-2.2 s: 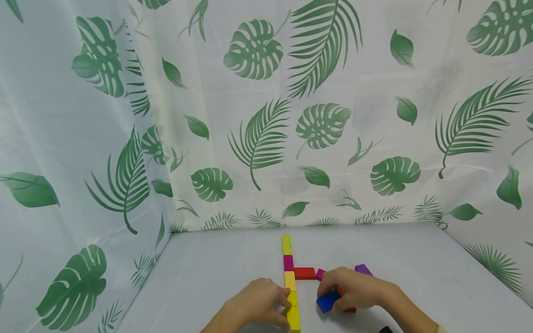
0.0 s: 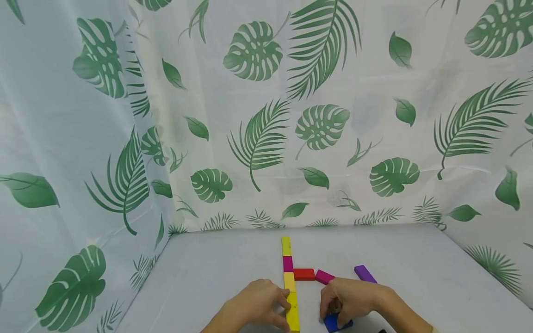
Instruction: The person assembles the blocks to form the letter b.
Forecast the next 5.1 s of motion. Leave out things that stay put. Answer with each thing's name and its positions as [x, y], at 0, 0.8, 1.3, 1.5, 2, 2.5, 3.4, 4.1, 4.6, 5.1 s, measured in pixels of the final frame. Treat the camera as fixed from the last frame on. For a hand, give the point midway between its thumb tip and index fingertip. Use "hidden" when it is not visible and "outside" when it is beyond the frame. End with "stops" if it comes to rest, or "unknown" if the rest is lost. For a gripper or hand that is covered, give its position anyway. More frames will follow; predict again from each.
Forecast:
right hand: [336, 321] [339, 322] [338, 321] [338, 321] [336, 320] [327, 292] [335, 261] [343, 258] [345, 259] [348, 259]

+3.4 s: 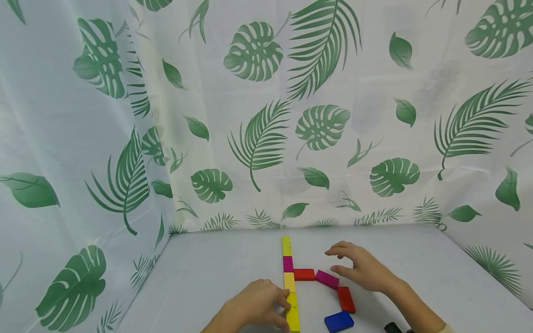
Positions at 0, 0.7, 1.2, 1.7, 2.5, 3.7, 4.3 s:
right hand: [335, 262] [343, 258] [345, 259] [349, 259] [358, 265] [362, 274] [358, 268]

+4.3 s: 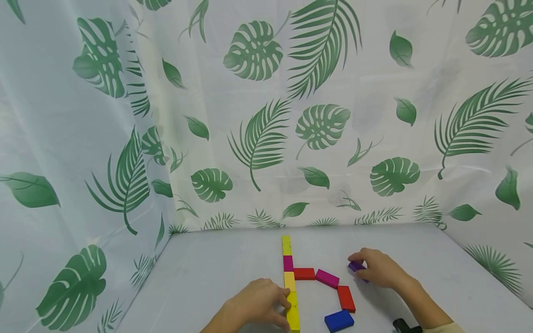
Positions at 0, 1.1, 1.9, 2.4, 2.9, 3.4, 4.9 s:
purple block: [358, 270] [342, 265] [331, 270] [324, 275] [317, 282] [314, 292] [309, 311]
right hand: [358, 267] [342, 265] [333, 271] [325, 276] [320, 281] [316, 289] [311, 309]

